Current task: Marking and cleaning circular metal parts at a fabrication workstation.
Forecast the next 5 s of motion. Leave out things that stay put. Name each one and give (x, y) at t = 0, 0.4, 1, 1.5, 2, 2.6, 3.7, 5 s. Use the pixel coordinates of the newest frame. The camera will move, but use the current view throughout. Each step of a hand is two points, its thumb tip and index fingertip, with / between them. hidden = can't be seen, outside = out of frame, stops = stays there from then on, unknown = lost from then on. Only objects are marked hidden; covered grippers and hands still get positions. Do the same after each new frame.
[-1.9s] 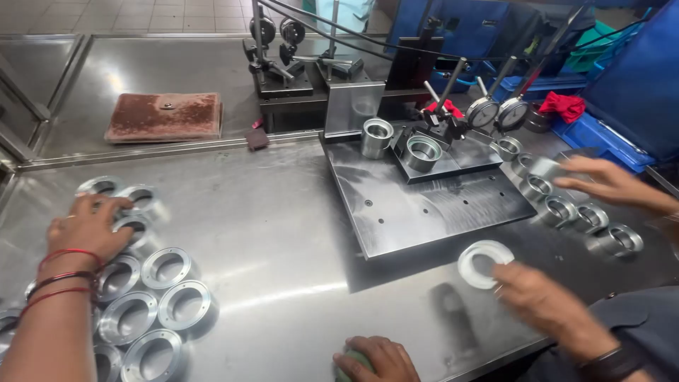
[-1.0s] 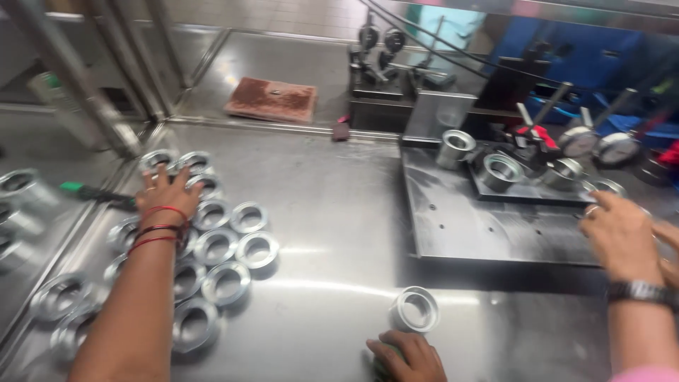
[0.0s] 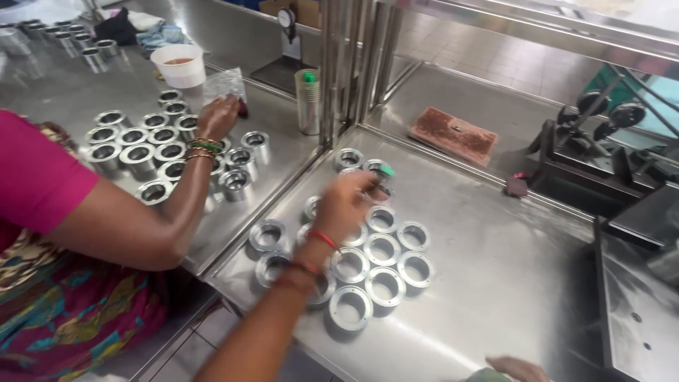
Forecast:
black marker with green end: (376, 185) (465, 324) (467, 369) (497, 343) (453, 199) (399, 157) (385, 145) (365, 162)
green marker cap: (386, 171) (510, 365) (471, 360) (436, 355) (246, 224) (247, 228) stops
left hand: (381, 198)/(380, 189) (448, 320)/(443, 295) (468, 375)/(477, 342) (442, 364)/outside (254, 226)/(246, 234) (255, 228)/(244, 238) (259, 228)/(247, 238) (261, 227)/(249, 236)
right hand: (485, 367)/(494, 351) (501, 360)/(490, 346) outside (487, 345)/(477, 342) (448, 204)/(445, 207) (396, 161)/(402, 160) (379, 159)/(387, 157) (359, 176)/(367, 175)

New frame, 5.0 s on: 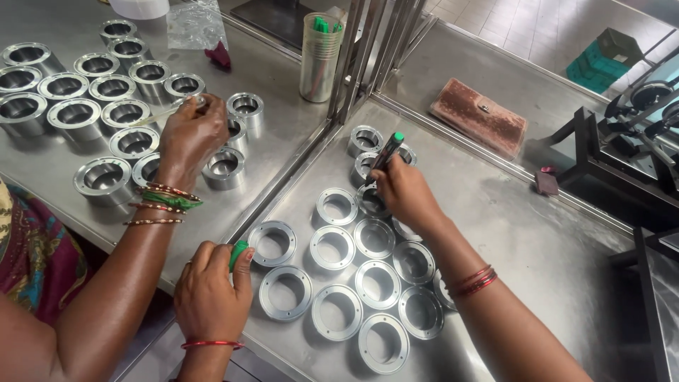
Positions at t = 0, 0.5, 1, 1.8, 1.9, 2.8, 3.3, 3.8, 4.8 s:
black marker with green end: (384, 157) (368, 160) (395, 160) (395, 200) (360, 199) (292, 203) (299, 247) (356, 263) (391, 239)
right hand: (375, 174)/(385, 172) (357, 178)/(370, 175) (375, 180)/(381, 182) (378, 219)/(382, 213) (346, 220)/(356, 214) (287, 222)/(298, 210) (293, 271)/(305, 260) (340, 283)/(343, 273) (376, 259)/(382, 247)

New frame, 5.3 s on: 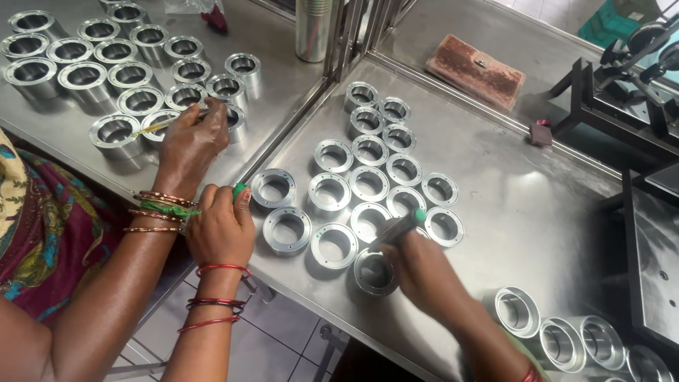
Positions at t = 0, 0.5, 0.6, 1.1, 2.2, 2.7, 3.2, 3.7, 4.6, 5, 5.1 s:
black marker with green end: (398, 229) (454, 199) (460, 195) (451, 195) (457, 147) (485, 153) (467, 190) (610, 287) (547, 315) (518, 263) (534, 265)
green marker cap: (240, 191) (240, 190) (240, 191) (241, 192) (239, 193) (240, 192) (240, 192) (238, 194) (489, 338) (486, 280) (501, 282)
green cloth: hidden (487, 356) (487, 356) (487, 356) (487, 356) (487, 356) (487, 356) (487, 356) (475, 365) outside outside
left hand: (249, 189)/(235, 201) (249, 190)/(236, 202) (249, 191)/(236, 204) (249, 190)/(236, 203) (247, 192)/(234, 205) (247, 192)/(234, 203) (248, 191)/(235, 204) (250, 201)/(245, 207) (500, 345)/(480, 336) (492, 279)/(462, 281) (509, 283)/(474, 249)
right hand: (384, 247)/(384, 234) (431, 213)/(432, 209) (440, 209)/(443, 203) (432, 212)/(436, 202) (441, 163)/(447, 160) (465, 168)/(468, 167) (455, 204)/(460, 198) (579, 292)/(566, 286) outside/(515, 352) outside outside

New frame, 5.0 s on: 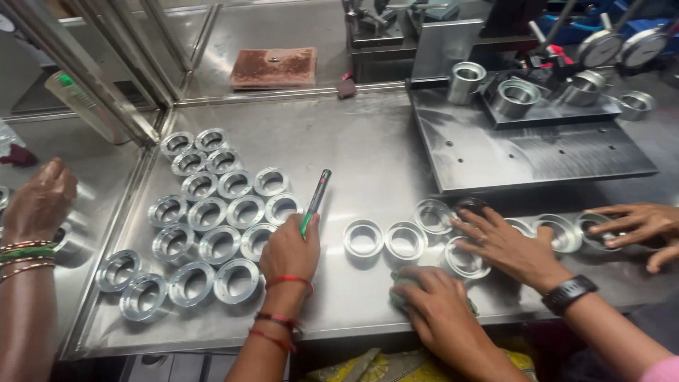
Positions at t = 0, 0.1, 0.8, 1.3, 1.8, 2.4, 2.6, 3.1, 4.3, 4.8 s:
green marker cap: (307, 224) (315, 218) (316, 212) stops
green cloth: (414, 291) (421, 288) (408, 304) (424, 333) (500, 351) (455, 272) (450, 272) (475, 288) (485, 329) (438, 342)
round steel ring part: (363, 241) (363, 241) (392, 319) (418, 352) (462, 306) (387, 304) (369, 286) (330, 237) stops
round steel ring part: (404, 243) (404, 243) (404, 243) (404, 243) (404, 243) (404, 243) (404, 243) (384, 255) (449, 300) (444, 326)
left hand: (316, 220)/(305, 234) (328, 214)/(297, 206) (410, 323)/(404, 313) outside/(445, 360) (430, 328)/(442, 303) (377, 275)/(398, 267) (399, 298)/(371, 265) (380, 278)/(379, 269) (423, 318)/(436, 279) (470, 370)/(440, 288)
right hand: (408, 310)/(394, 288) (421, 313)/(406, 287) (441, 332)/(425, 304) (438, 353)/(417, 333) (500, 353)/(482, 308) (461, 296)/(453, 244) (460, 297)/(445, 255) (485, 298)/(472, 259) (473, 342)/(472, 301) (443, 313)/(430, 278)

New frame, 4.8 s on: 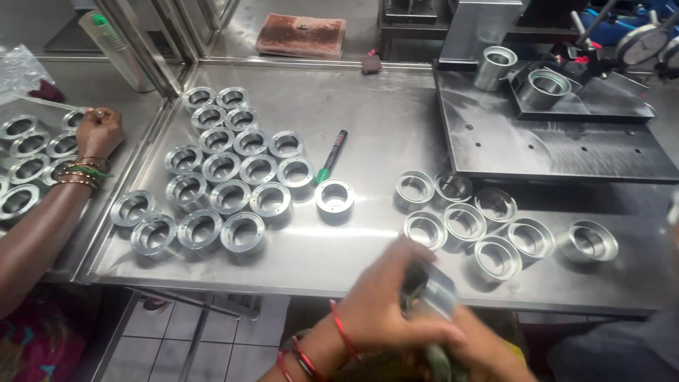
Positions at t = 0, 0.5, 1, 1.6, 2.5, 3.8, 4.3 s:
green cloth: (424, 318) (465, 238) (441, 234) (436, 271) (490, 296) (433, 267) (464, 297)
round steel ring part: (430, 293) (368, 254) (305, 236) stops
round steel ring part: (424, 230) (424, 230) (410, 230) (428, 289) (445, 256) (378, 197) (378, 197)
round steel ring part: (414, 190) (414, 190) (414, 190) (414, 190) (414, 190) (422, 282) (448, 296)
left hand: (445, 323)/(430, 252) (395, 260)/(367, 241) (396, 257)/(404, 237) (421, 324)/(411, 309) (409, 261)/(429, 232) (441, 300)/(440, 280) (447, 320)/(443, 299)
right hand: (431, 284)/(424, 253) (439, 249)/(464, 185) (459, 247)/(441, 218) (424, 284)/(412, 255) (468, 302)/(469, 261) (441, 291)/(414, 260) (428, 297)/(422, 254)

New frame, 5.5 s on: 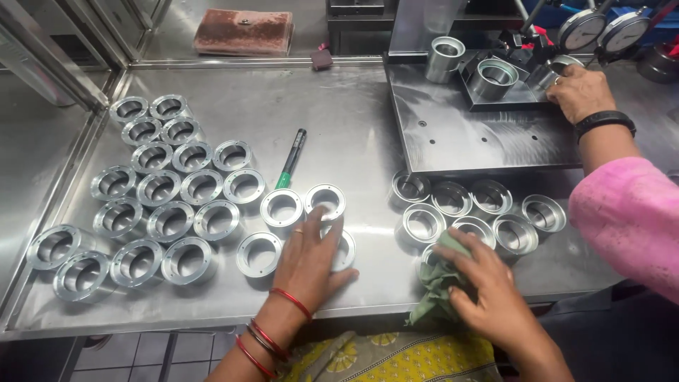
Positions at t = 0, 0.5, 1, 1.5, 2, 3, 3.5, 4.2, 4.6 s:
green cloth: (439, 281) (434, 278) (396, 275) (421, 290) (487, 324) (451, 285) (440, 319) (484, 327) (466, 331)
round steel ring part: (324, 203) (310, 157) stops
round steel ring part: (338, 250) (321, 191) stops
round steel ring part: (411, 188) (411, 188) (391, 297) (411, 313) (432, 287) (313, 236) stops
round steel ring part: (423, 224) (423, 224) (423, 224) (423, 224) (423, 224) (413, 226) (422, 301) (433, 292) (422, 263)
left hand: (352, 277)/(339, 214) (380, 205)/(400, 184) (393, 307)/(393, 291) (417, 339)/(401, 317) (393, 297)/(414, 266) (392, 246)/(404, 236) (414, 334)/(410, 314) (408, 308)/(418, 301) (412, 271)/(421, 233)
right hand: (453, 294)/(437, 249) (458, 296)/(435, 267) (390, 297)/(379, 265) (397, 318)/(391, 277) (487, 315)/(452, 284) (443, 288)/(453, 249) (407, 301)/(395, 264) (453, 324)/(434, 303) (449, 330)/(449, 287)

